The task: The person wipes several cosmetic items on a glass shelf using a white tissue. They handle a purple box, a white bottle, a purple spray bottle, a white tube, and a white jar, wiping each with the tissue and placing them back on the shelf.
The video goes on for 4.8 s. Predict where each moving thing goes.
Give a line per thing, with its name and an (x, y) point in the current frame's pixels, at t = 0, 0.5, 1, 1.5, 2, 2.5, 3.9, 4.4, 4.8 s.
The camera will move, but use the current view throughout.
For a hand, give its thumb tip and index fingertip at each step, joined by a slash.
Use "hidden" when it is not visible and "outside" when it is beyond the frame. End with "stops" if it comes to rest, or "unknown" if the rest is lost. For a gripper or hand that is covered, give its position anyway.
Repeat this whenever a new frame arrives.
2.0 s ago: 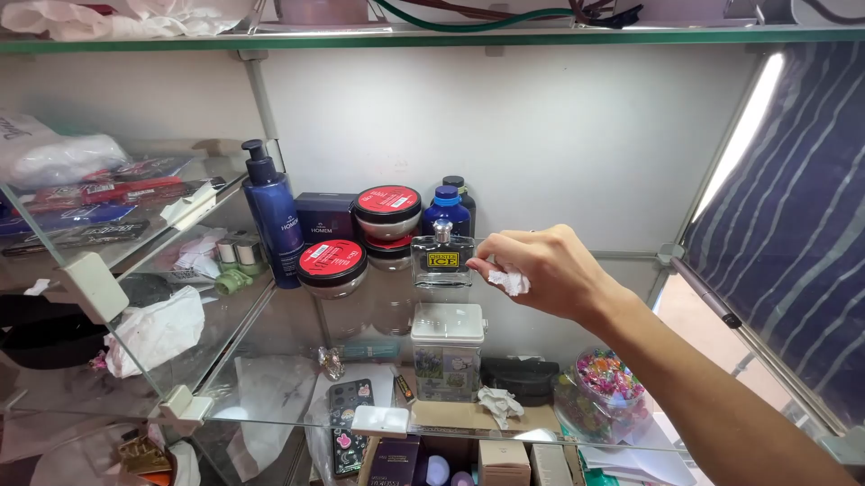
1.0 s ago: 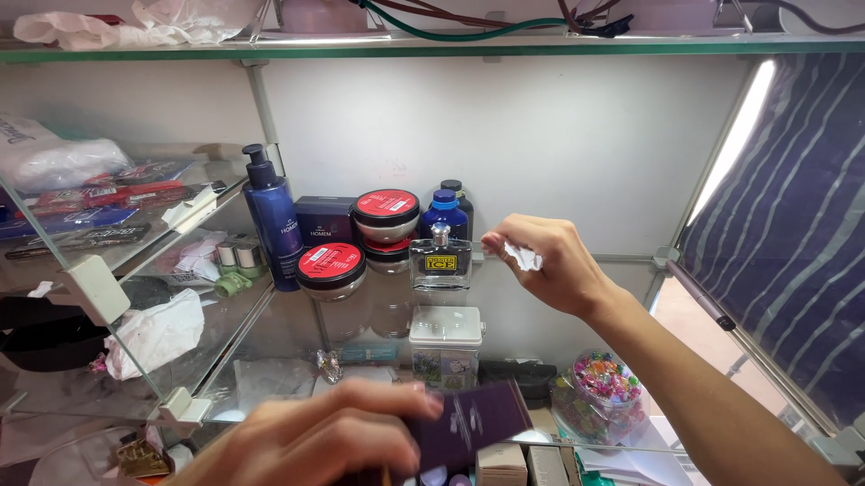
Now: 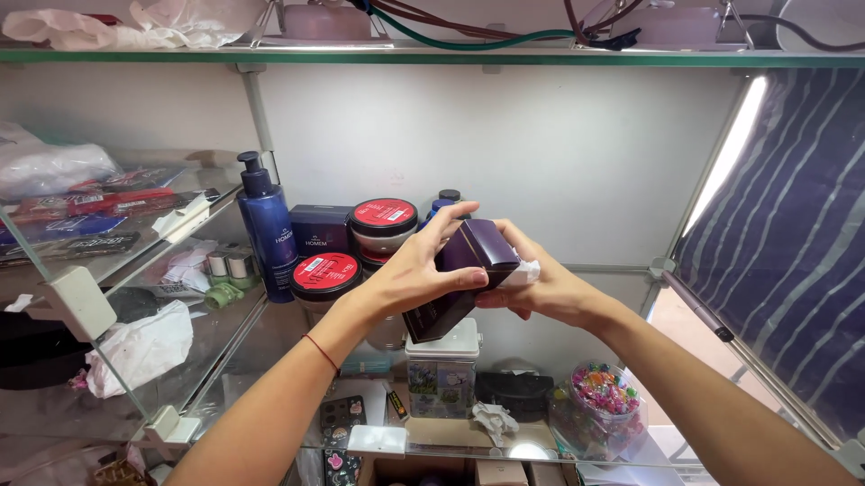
white tissue: (522, 273) (541, 239) (521, 258) (556, 229) (534, 258) (527, 265) (524, 284) (616, 188) (606, 203)
tall purple carton with gold trim: (458, 277) (452, 273) (447, 280) (446, 277) (459, 281) (461, 284) (446, 285) (454, 278) (430, 311)
purple and gold cosmetic tube: hidden hidden hidden hidden hidden hidden (494, 276) (534, 213) (525, 207)
left hand: (486, 278)/(475, 202) (480, 291)/(470, 227) (481, 290)/(474, 243) (475, 280)/(471, 230) (468, 301)/(482, 252) (471, 308)/(485, 261) (471, 309)/(490, 263) (471, 295)/(482, 227) (491, 288)/(482, 214)
right hand: (476, 301)/(471, 239) (509, 251)/(500, 234) (495, 289)/(491, 256) (522, 220)/(526, 232) (496, 285)/(495, 270) (492, 289)/(490, 264) (497, 284)/(510, 293) (573, 173)/(571, 184) (580, 172)/(573, 182)

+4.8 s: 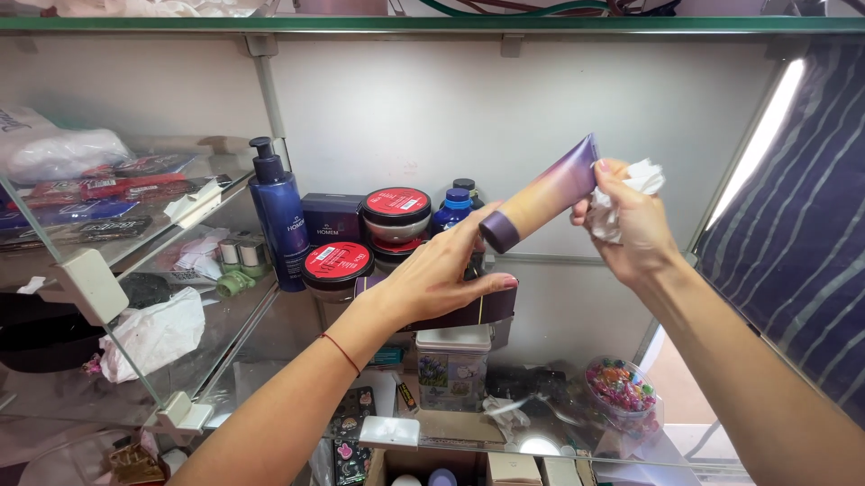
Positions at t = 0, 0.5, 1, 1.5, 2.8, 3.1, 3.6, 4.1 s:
white tissue: (626, 193) (562, 227) (495, 240) (465, 251) (488, 225) (512, 203) (454, 270) (498, 247)
purple and gold cosmetic tube: (541, 197) (463, 210) (469, 236) (478, 232) (480, 264) (484, 261) (475, 222) (482, 239)
left hand: (507, 280)/(497, 204) (470, 203)/(479, 178) (460, 197)/(493, 206) (459, 190)/(506, 204) (488, 220)/(506, 228) (504, 243)/(516, 242) (463, 192)/(490, 190) (471, 207)/(497, 196)
right hand: (600, 161)/(591, 171) (563, 180)/(538, 205) (496, 251)/(488, 217) (485, 270)/(465, 268) (510, 245)/(488, 243) (530, 221)/(513, 213) (469, 283)/(455, 289) (507, 254)/(501, 263)

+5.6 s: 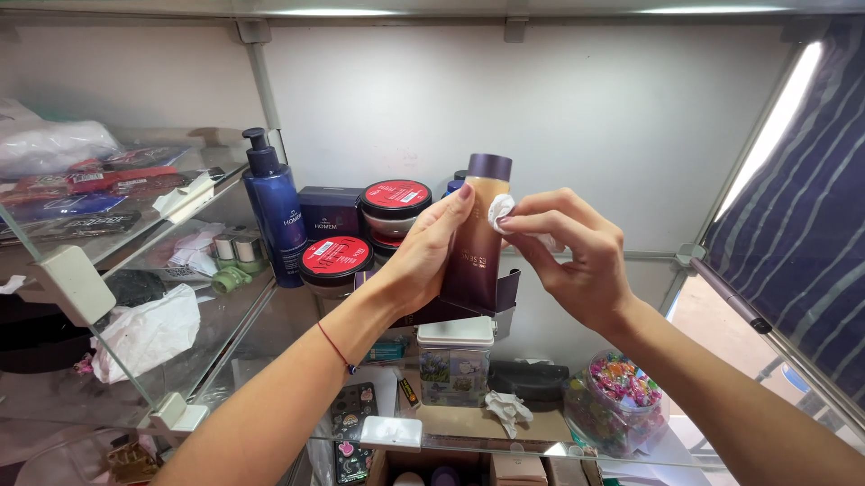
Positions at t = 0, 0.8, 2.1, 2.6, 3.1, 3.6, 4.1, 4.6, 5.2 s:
white tissue: (501, 212) (534, 258) (616, 194) (621, 193) (605, 194) (561, 248) (565, 247) (568, 259) (551, 259)
tall purple carton with gold trim: (439, 305) (439, 305) (450, 297) (481, 262) (471, 254) (485, 238) (486, 231) (485, 242) (485, 246)
purple and gold cosmetic tube: (477, 235) (455, 170) (574, 201) (571, 188) (562, 197) hidden hidden hidden hidden
left hand: (474, 186)/(503, 193) (433, 158)/(419, 141) (505, 316)/(512, 262) (518, 282)/(519, 208) (516, 270)/(523, 210) (518, 252)/(506, 187) (514, 235)/(502, 183) (510, 226)/(506, 194) (518, 236)/(504, 178)
right hand: (508, 228)/(501, 222) (524, 213)/(510, 217) (628, 146)/(613, 158) (629, 147)/(617, 169) (629, 144)/(612, 158) (539, 209)/(532, 212) (540, 194)/(528, 188) (537, 202)/(529, 180) (536, 207)/(518, 207)

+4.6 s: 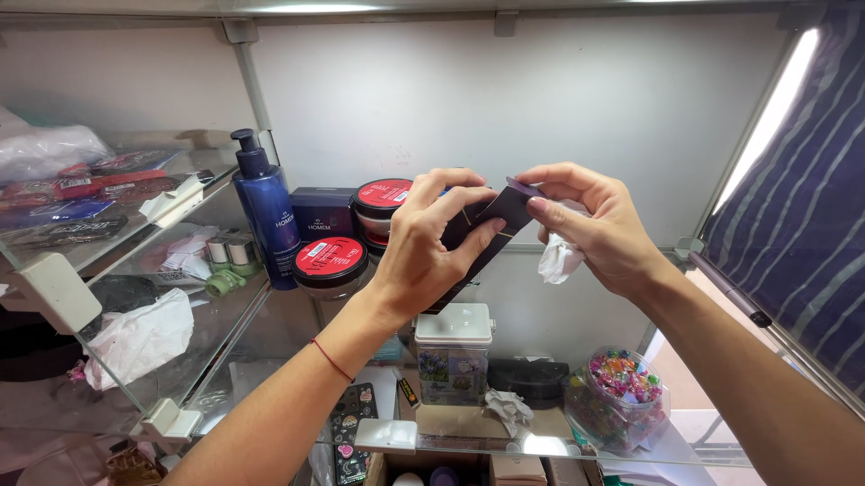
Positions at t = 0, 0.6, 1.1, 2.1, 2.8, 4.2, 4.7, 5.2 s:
white tissue: (560, 255) (544, 256) (542, 261) (552, 204) (477, 211) (513, 199) (443, 237) (520, 253)
tall purple carton with gold trim: (473, 240) (474, 244) (483, 243) (486, 254) (468, 256) (477, 262) (415, 218) (432, 208)
left hand: (500, 223)/(495, 190) (509, 233)/(493, 174) (513, 250)/(503, 204) (503, 234)/(500, 189) (466, 200)/(475, 165) (500, 223)/(482, 193) (393, 171)/(454, 167) (437, 171)/(403, 154)
right hand: (528, 199)/(520, 176) (527, 203)/(509, 203) (518, 210)/(506, 208) (529, 196)/(519, 182) (509, 227)/(479, 223) (531, 216)/(510, 177) (472, 288)/(439, 251) (527, 232)/(497, 220)

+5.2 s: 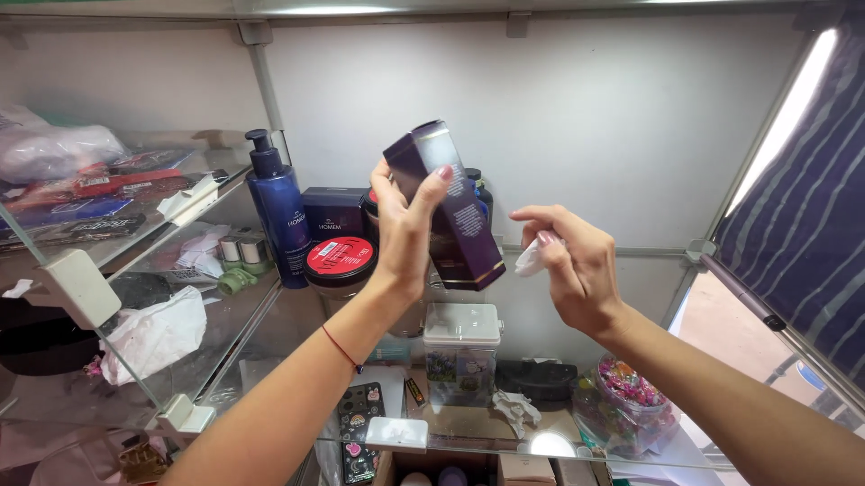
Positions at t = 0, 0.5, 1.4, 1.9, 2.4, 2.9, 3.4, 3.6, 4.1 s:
white tissue: (532, 255) (557, 239) (569, 235) (557, 252) (573, 265) (618, 299) hidden hidden hidden
tall purple carton with gold trim: (446, 209) (511, 211) (534, 214) (527, 210) stops
left hand: (449, 172)/(415, 155) (509, 216)/(439, 155) (486, 207)/(463, 169) (488, 209)/(466, 170) (499, 222)/(493, 180) (497, 235)/(498, 244) (486, 228)/(491, 238) (486, 227)/(490, 239) (493, 230)/(490, 243)
right hand: (539, 234)/(509, 222) (511, 233)/(531, 193) (529, 238)/(552, 205) (518, 259)/(543, 243) (543, 201)/(561, 238) (541, 294)/(569, 320) outside/(467, 485) (445, 480)/(458, 482) outside

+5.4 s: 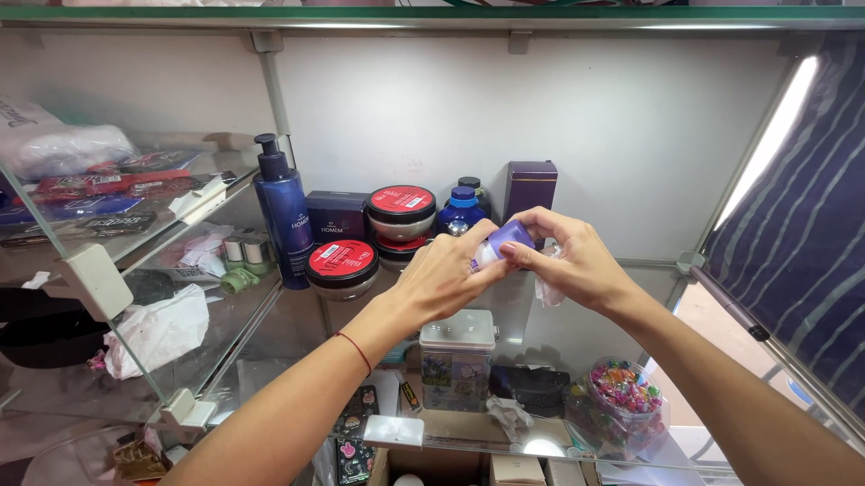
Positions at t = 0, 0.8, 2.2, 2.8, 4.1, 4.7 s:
white tissue: (550, 278) (574, 315) (536, 268) (542, 247) (576, 331) (557, 259)
small white spray bottle: (481, 258) (493, 264) (501, 253) (497, 229) (486, 235) (497, 251)
purple bottle cap: (510, 240) (541, 297) (541, 299) (541, 299) (537, 298) (545, 198)
left hand: (516, 263)/(497, 246) (503, 291)/(492, 250) (486, 272)/(498, 200) (523, 249)/(500, 231) (487, 207)/(503, 217) (505, 227)/(511, 237)
right hand: (503, 247)/(506, 231) (520, 311)/(547, 289) (543, 253)/(527, 274) (530, 237)/(509, 224) (520, 314)/(533, 286) (548, 197)/(556, 174)

